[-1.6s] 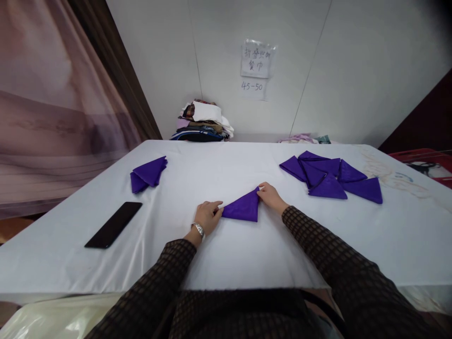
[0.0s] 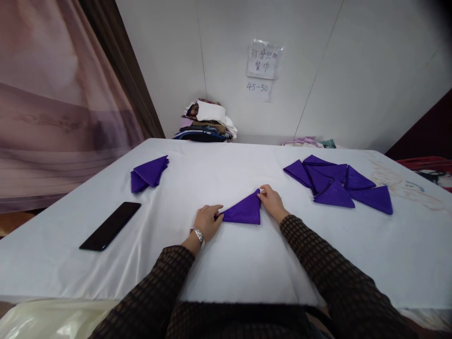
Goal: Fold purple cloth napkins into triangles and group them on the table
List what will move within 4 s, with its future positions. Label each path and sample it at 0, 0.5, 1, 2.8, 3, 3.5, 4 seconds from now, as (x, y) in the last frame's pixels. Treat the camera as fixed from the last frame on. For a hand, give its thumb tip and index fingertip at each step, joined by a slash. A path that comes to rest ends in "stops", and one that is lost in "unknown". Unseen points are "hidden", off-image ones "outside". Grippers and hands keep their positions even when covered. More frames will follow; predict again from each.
left hand: (222, 215)/(224, 208) (218, 216)/(223, 209) (257, 224)/(257, 209) (262, 231)/(260, 214) (262, 230)/(259, 214) unknown
right hand: (259, 195)/(258, 190) (259, 194)/(259, 195) (257, 193)/(259, 194) (265, 177)/(263, 181) (258, 184)/(262, 193) (255, 186)/(258, 193) (257, 188)/(259, 191)

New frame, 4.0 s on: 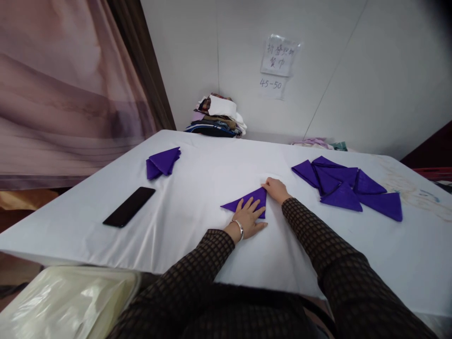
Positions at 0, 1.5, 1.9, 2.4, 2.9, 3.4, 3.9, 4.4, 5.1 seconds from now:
left hand: (268, 224)/(266, 208) (224, 216)/(223, 208) (251, 213)/(249, 200) (254, 214)/(247, 201) (252, 203)/(257, 198) (251, 208)/(261, 200) (261, 208)/(265, 200) (260, 208)/(264, 200) (257, 207)/(260, 201)
right hand: (264, 184)/(266, 187) (247, 199)/(249, 190) (248, 198)/(248, 189) (274, 182)/(272, 185) (262, 183)/(266, 193) (263, 184)/(265, 192) (262, 183)/(259, 189) (267, 182)/(266, 182) (250, 193)/(249, 184)

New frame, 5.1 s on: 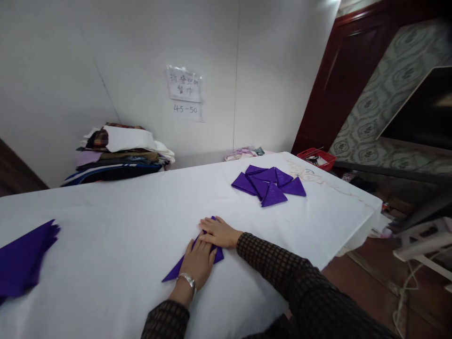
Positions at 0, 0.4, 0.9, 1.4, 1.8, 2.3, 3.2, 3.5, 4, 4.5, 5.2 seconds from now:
purple cloth napkin: (203, 251) (202, 249) (202, 251) (204, 251) (205, 253) (206, 252) (213, 267) (216, 267) (219, 268) (223, 276) (228, 282)
left hand: (214, 250)/(215, 238) (214, 250)/(215, 237) (213, 250)/(213, 238) (214, 250)/(212, 236) (187, 291)/(178, 269) (186, 263)/(186, 257) (218, 245)/(215, 252) (217, 249)/(214, 252) (220, 253)/(217, 252) (227, 252)/(221, 237) (225, 257)/(221, 242)
right hand: (200, 239)/(196, 227) (203, 227)/(200, 216) (201, 238)/(199, 227) (203, 235)/(198, 226) (204, 238)/(201, 226) (205, 239)/(203, 226) (214, 252)/(205, 229) (219, 239)/(219, 215) (220, 231)/(220, 233) (222, 236)/(222, 243) (226, 244)/(214, 241)

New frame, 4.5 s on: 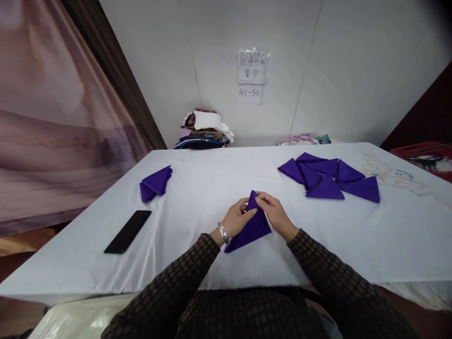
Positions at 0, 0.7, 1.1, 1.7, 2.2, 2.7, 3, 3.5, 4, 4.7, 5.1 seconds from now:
purple cloth napkin: (251, 226) (253, 228) (251, 230) (248, 229) (239, 220) (250, 225) (251, 225) (251, 223) (251, 221) (247, 220) (247, 222)
left hand: (258, 211)/(256, 201) (255, 212)/(255, 202) (254, 208)/(252, 208) (249, 205)/(252, 205) (238, 192)/(239, 195) (232, 201)/(230, 202) (231, 205)/(230, 206) (231, 204)/(231, 208) (233, 202)/(235, 201) (241, 218)/(242, 206) (242, 219)/(243, 206)
right hand: (256, 199)/(256, 205) (257, 202)/(249, 198) (255, 207)/(250, 212) (253, 209)/(246, 212) (246, 219)/(245, 207) (258, 212)/(257, 206) (259, 212)/(256, 208) (241, 237)/(236, 222) (238, 248)/(235, 224) (242, 228)/(240, 226) (249, 224)/(245, 214)

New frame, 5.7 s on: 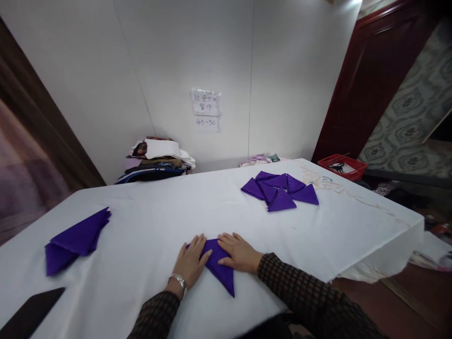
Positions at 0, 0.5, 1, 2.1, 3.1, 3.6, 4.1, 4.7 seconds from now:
purple cloth napkin: (217, 260) (215, 260) (215, 260) (218, 259) (218, 258) (222, 248) (231, 247) (247, 210)
left hand: (208, 252)/(206, 238) (197, 246)/(198, 239) (188, 241)/(191, 241) (196, 242)/(196, 241) (206, 226)/(202, 222) (221, 232)/(220, 237) (218, 243)/(216, 240) (229, 235)/(233, 232)

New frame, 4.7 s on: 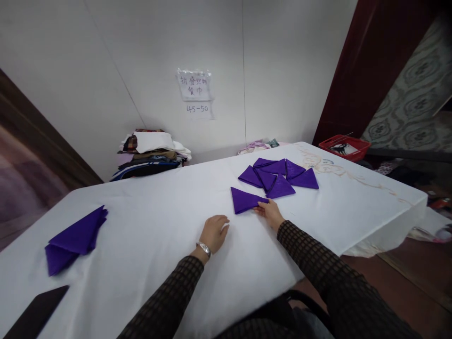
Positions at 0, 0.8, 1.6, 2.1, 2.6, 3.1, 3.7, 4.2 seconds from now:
purple cloth napkin: (244, 200) (246, 192) stops
left hand: (226, 226)/(230, 223) (228, 238)/(232, 234) (227, 238)/(232, 234) (227, 238)/(234, 235) (228, 240)/(234, 235) (191, 255)/(196, 249) (176, 265)/(181, 259) (177, 266)/(181, 260)
right hand: (258, 203)/(262, 200) (256, 194)/(262, 191) (263, 199)/(265, 190) (259, 199)/(256, 196) (258, 205)/(253, 197) (252, 215)/(247, 204) (261, 207)/(260, 199) (251, 205)/(249, 197)

